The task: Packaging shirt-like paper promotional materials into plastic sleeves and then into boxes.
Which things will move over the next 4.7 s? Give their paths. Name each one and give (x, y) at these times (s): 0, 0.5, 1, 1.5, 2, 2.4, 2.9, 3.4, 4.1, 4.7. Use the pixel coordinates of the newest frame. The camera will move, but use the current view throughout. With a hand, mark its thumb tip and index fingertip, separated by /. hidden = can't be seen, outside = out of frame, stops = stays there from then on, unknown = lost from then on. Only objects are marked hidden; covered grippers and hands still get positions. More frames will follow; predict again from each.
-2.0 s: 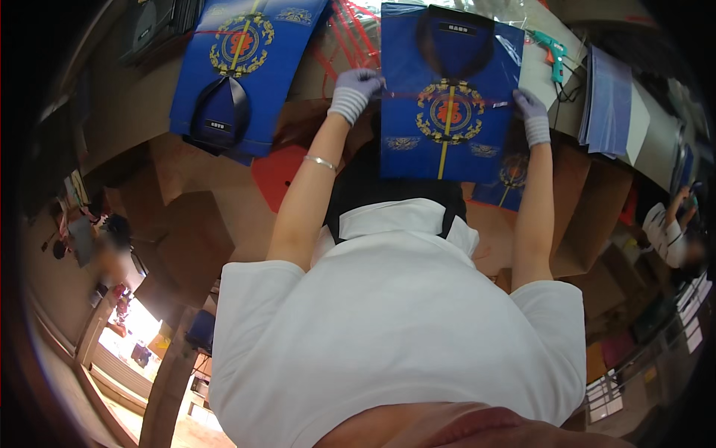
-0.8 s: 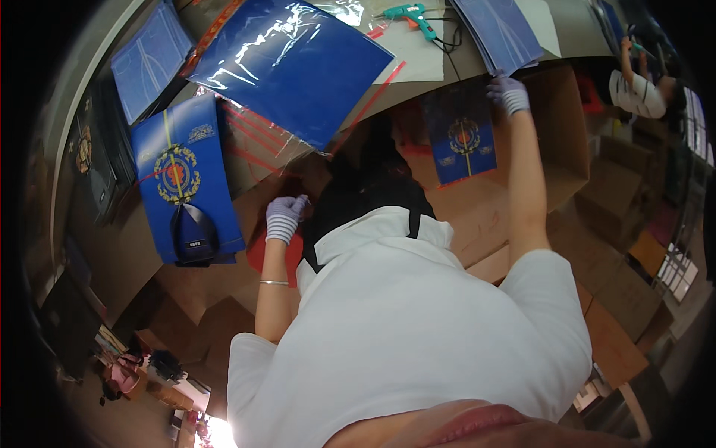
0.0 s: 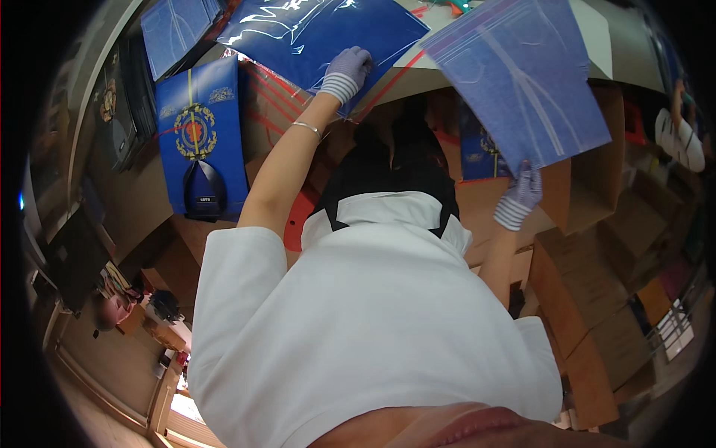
blue paper shirt: (322, 31) (313, 34) (347, 43) (358, 76) (357, 83) (359, 83) (356, 89) (338, 93) (317, 74) (542, 188)
clear plastic sleeve: (322, 31) (313, 34) (347, 43) (358, 76) (357, 83) (359, 83) (356, 89) (338, 93) (317, 74) (542, 188)
light blue paper jeans: (520, 81) (437, 104) (347, 45) (345, 61) (345, 70) (350, 71) (343, 79) (331, 78) (312, 65) (542, 189)
left hand: (367, 65)/(366, 62) (377, 45)/(374, 42) (382, 84)/(385, 74) (334, 152)/(344, 150) (332, 139)/(332, 133) (313, 141)/(325, 141) (322, 136)/(326, 136) (306, 142)/(323, 135) (268, 135)/(276, 124) (311, 147)/(308, 117)
right hand: (527, 164)/(528, 158) (442, 165)/(436, 161) (375, 82)/(366, 76) (366, 130)/(363, 122) (367, 133)/(369, 124) (375, 134)/(372, 122) (338, 141)/(339, 131) (463, 154)/(461, 146) (350, 32)/(367, 17) (540, 172)/(541, 172)

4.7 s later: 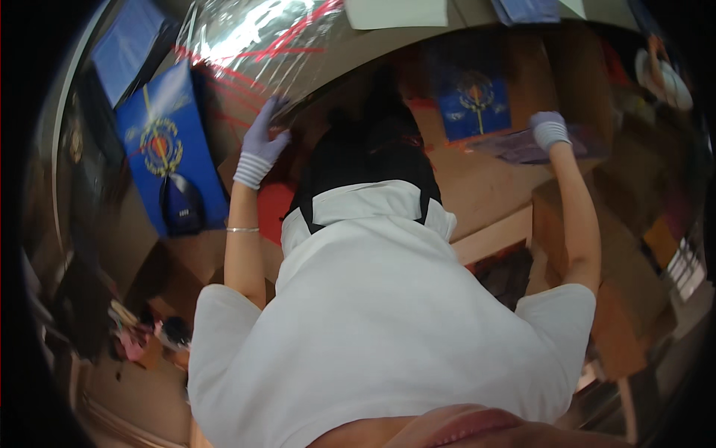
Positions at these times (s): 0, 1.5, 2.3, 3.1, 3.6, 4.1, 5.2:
blue paper shirt: (537, 146) (489, 88) stops
clear plastic sleeve: (537, 146) (489, 88) stops
light blue paper jeans: (537, 146) (476, 69) stops
blue paper shirt: (168, 151) (551, 76) (465, 38) (444, 29) (436, 25) (420, 99) (313, 69)
clear plastic sleeve: hidden (272, 13) (274, 9) (268, 10) (271, 11) (271, 4) outside
left hand: (285, 131)/(278, 100) (329, 12)/(328, 6) outside (286, 97)/(290, 112) outside outside (245, 26)/(239, 28)
right hand: (533, 128)/(534, 129) (570, 169)/(573, 163) (521, 131)/(527, 113) (499, 106)/(498, 101) (494, 109)/(494, 92) (518, 129)/(517, 122) outside/(423, 4)

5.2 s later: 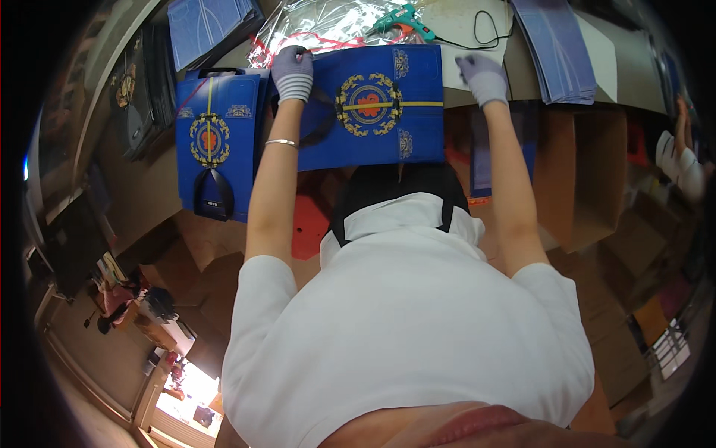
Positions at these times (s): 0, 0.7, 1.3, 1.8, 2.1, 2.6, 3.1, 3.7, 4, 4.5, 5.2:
blue paper shirt: (358, 106) (358, 106) (355, 112) (423, 130) (429, 148) (437, 111) (447, 111) (449, 112) (450, 103) (422, 93) (393, 97)
clear plastic sleeve: (336, 25) (345, 25) (356, 28) (349, 23) (352, 29) (326, 40) (337, 43) (341, 45) (373, 42) (386, 33) (365, 45)
teal hot glue gun: (403, 20) (521, 3) (495, 26) stops
left hand: (308, 51)/(303, 51) (300, 53)/(295, 54) (300, 9)/(296, 8) (327, 33)/(329, 32) (327, 36)/(325, 35) (309, 73)/(303, 62) (347, 67)/(325, 58) (326, 65)/(322, 65) (355, 88)/(357, 83) (342, 60)/(344, 63) (310, 79)/(308, 78)
right hand: (455, 59)/(462, 67) (522, 28)/(530, 22) (431, 130)/(427, 128) (503, 186)/(500, 183) (503, 209)/(505, 199) (487, 181)/(486, 172) (486, 177)/(487, 165) (484, 178)/(486, 166) (475, 170)/(472, 161) (475, 78)/(475, 80) (439, 44)/(439, 48)

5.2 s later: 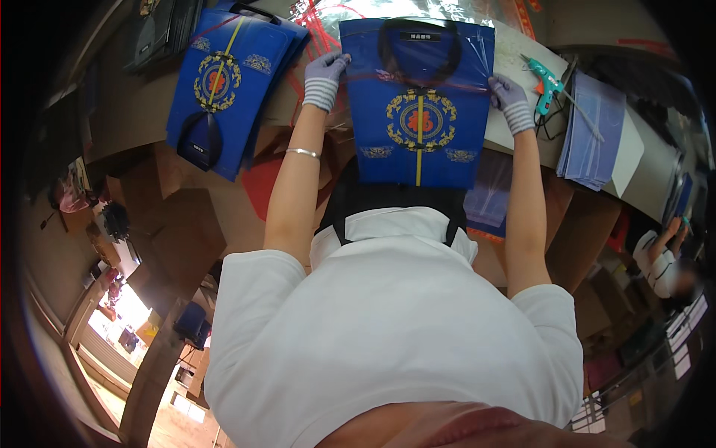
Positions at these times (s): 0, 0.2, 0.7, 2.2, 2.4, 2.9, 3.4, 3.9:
blue paper shirt: (418, 106) (422, 109) (429, 108) (437, 50) (444, 50) (432, 94) (422, 90) (430, 102)
clear plastic sleeve: (416, 47) (420, 64) (428, 104) (437, 50) (444, 50) (432, 94) (422, 90) (430, 102)
light blue paper jeans: (593, 132) (593, 132) (593, 132) (595, 242) (502, 182) (438, 86) (423, 77) (427, 97)
left hand: (347, 56)/(346, 54) (355, 90)/(353, 87) (368, 188)/(365, 189) (445, 93)/(445, 93) (462, 91)/(461, 89) (436, 129)/(441, 122) (391, 115)/(395, 110) (370, 135)/(376, 142)
right hand: (487, 79)/(485, 81) (492, 103)/(488, 104) (474, 186)/(471, 177) (546, 271)/(548, 263) (468, 228)/(461, 221) (446, 139)/(432, 134) (420, 116)/(422, 131) (377, 150)/(380, 143)

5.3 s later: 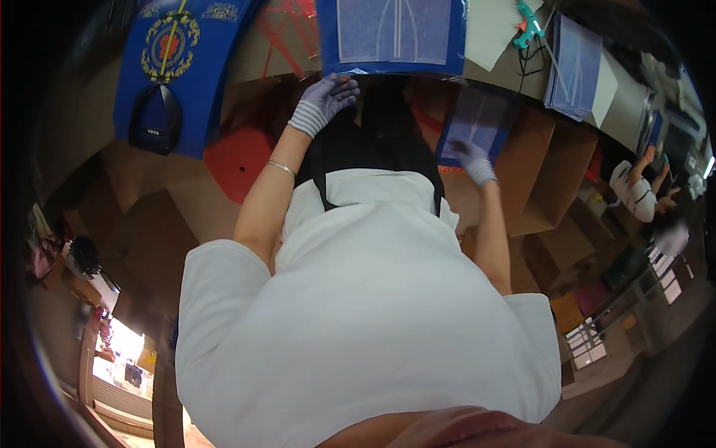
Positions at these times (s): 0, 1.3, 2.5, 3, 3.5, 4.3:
blue paper shirt: (392, 34) (440, 70) (479, 139) (494, 151) stops
clear plastic sleeve: (392, 34) (440, 70) (479, 139) (494, 151) stops
light blue paper jeans: (394, 29) (414, 79) hidden hidden hidden hidden
blue paper shirt: (177, 58) (177, 58) (183, 47) (236, 80) (526, 33) (558, 128)
left hand: (328, 73)/(347, 79) (293, 36)/(314, 28) (237, 41)/(208, 32) (274, 130)/(271, 107) (344, 51)/(348, 39) outside
right hand: (456, 151)/(454, 142) (460, 106)/(462, 107) (461, 114)/(470, 107) (389, 50)/(356, 63) (545, 115)/(541, 103) (533, 197)/(541, 190)

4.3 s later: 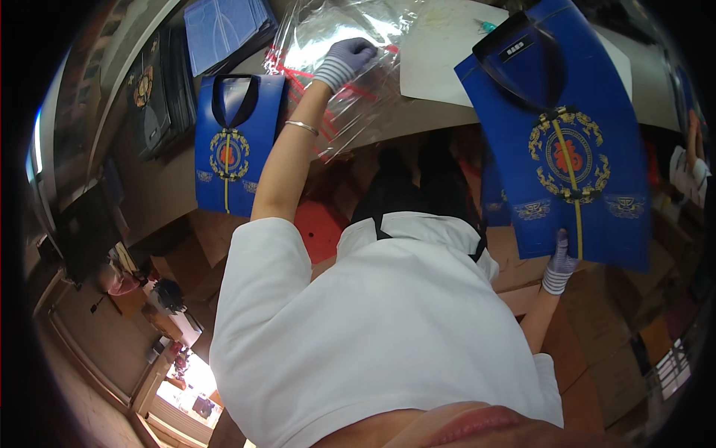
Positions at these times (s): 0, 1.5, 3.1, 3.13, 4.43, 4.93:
blue paper shirt: (565, 146) (510, 138) (419, 159) (420, 159) (440, 130) (450, 138)
clear plastic sleeve: (347, 50) (335, 56) (328, 50) (329, 50) (338, 56) (344, 61)
left hand: (374, 52)/(372, 51) (380, 71)/(379, 67) (346, 70)/(338, 65) (347, 70)/(339, 65) (318, 85)/(315, 83) (324, 101)/(320, 96)
right hand: (559, 230)/(569, 220) (520, 216)/(534, 208) (480, 204)/(485, 188) (479, 207)/(483, 192) (490, 194)/(494, 186) (492, 207)/(493, 204)

